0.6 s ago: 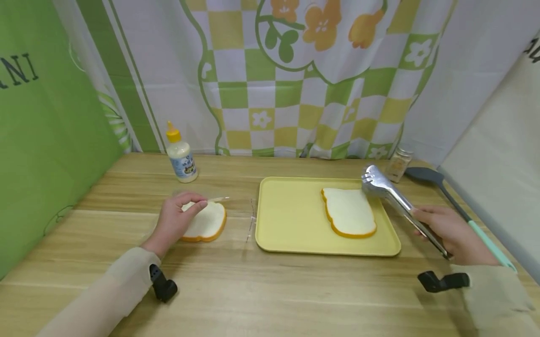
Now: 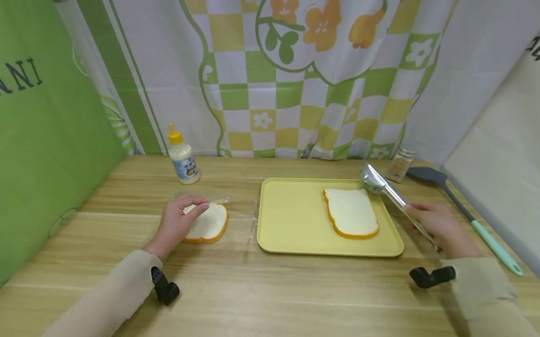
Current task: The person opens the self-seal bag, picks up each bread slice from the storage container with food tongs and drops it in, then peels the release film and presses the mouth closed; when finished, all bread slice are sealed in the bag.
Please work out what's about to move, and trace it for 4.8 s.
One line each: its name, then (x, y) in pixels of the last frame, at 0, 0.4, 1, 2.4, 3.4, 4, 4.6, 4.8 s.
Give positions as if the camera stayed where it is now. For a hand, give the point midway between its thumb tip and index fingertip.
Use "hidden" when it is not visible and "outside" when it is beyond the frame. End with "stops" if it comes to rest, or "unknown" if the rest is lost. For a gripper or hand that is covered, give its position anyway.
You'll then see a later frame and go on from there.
metal food tongs: (399, 203) (394, 203) (392, 206) (392, 194) (361, 195) (353, 208) (349, 222) (350, 219)
bread slice with orange crust: (351, 213) (351, 213) (351, 213) (345, 208) (324, 205) stops
right hand: (406, 204) (402, 206) (400, 210) (401, 200) (378, 204) (374, 221) (367, 231) (369, 228)

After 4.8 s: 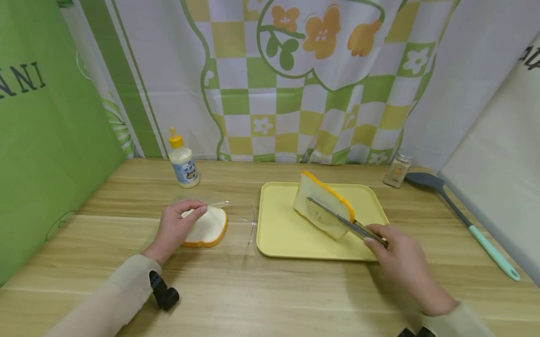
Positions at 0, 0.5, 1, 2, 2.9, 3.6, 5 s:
metal food tongs: (349, 224) (351, 222) (365, 224) (312, 249) (316, 233) (293, 234) (264, 224)
bread slice with orange crust: (324, 206) (319, 206) (320, 205) (261, 243) (270, 228) (249, 233) (221, 227)
left hand: (212, 205) (212, 205) (213, 206) (212, 211) (216, 210) (220, 212) (224, 211)
right hand: (367, 232) (367, 227) (378, 228) (324, 252) (330, 236) (311, 235) (281, 226)

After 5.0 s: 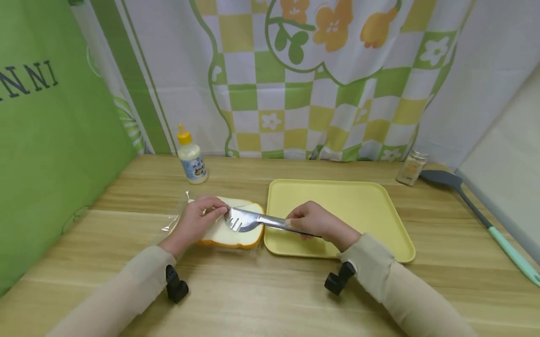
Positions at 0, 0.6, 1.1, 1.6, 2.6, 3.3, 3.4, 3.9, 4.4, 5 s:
metal food tongs: (272, 222) (265, 222) (256, 220) (247, 219) (260, 221) (261, 224) (262, 224) (289, 226) (311, 224) (358, 213)
bread slice with orange crust: (229, 224) (221, 222) (213, 219) (205, 214) (204, 217) stops
right hand: (290, 224) (282, 223) (270, 222) (261, 220) (277, 226) (278, 227) (279, 228) (304, 226) (329, 227) (375, 219)

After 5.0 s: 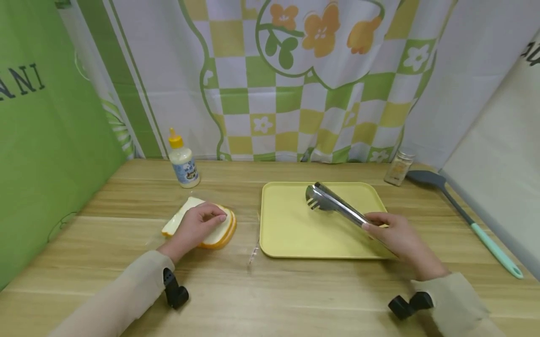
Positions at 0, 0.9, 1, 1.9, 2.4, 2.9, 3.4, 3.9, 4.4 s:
metal food tongs: (348, 213) (415, 218) (418, 220) (422, 225) (422, 225) (420, 219) stops
left hand: (231, 216) (232, 219) (232, 219) (231, 220) (231, 216) (253, 192) (263, 213) (257, 202) (254, 199)
right hand: (365, 218) (425, 224) (429, 226) (428, 225) (429, 219) (411, 211) (403, 208) (388, 203) (304, 192)

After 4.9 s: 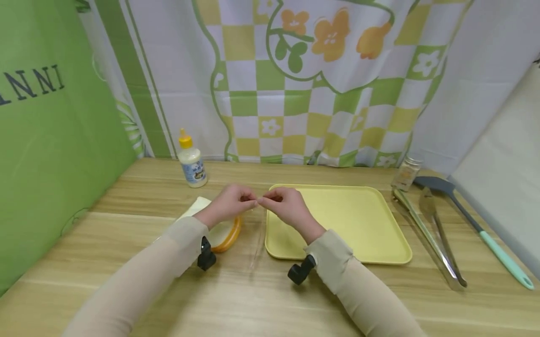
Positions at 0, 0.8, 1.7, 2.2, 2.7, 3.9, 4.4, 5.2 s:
bread slice with orange crust: (230, 244) (232, 246) (235, 246) (236, 246) (237, 246) (237, 241) (237, 237) (237, 233)
clear self-seal bag: (219, 229) (218, 230) (220, 231) (221, 231) (221, 231) (221, 225) (221, 221) (222, 219)
thin clear release film strip: (257, 241) (259, 241) (263, 241) (263, 241) (263, 242) (266, 234) (265, 228) (266, 221)
left hand: (262, 203) (264, 205) (266, 204) (267, 205) (268, 206) (263, 198) (259, 189) (256, 184)
right hand: (264, 198) (269, 205) (273, 204) (270, 204) (271, 206) (280, 209) (288, 212) (298, 218)

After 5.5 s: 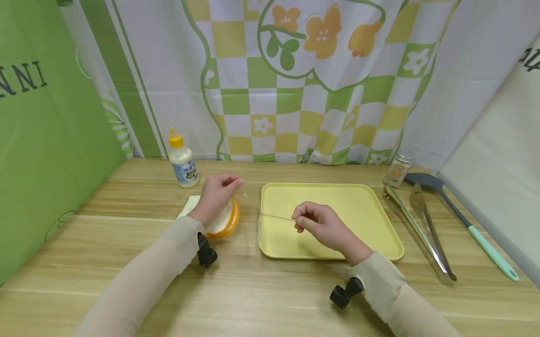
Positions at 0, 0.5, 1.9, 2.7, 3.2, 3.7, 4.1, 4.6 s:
thin clear release film strip: (262, 216) (271, 219) (306, 222) (357, 223) (343, 258) (334, 274) (342, 274) (344, 275)
right hand: (298, 219) (312, 221) (360, 211) (401, 210) (389, 250) (377, 271) (383, 268) (381, 256)

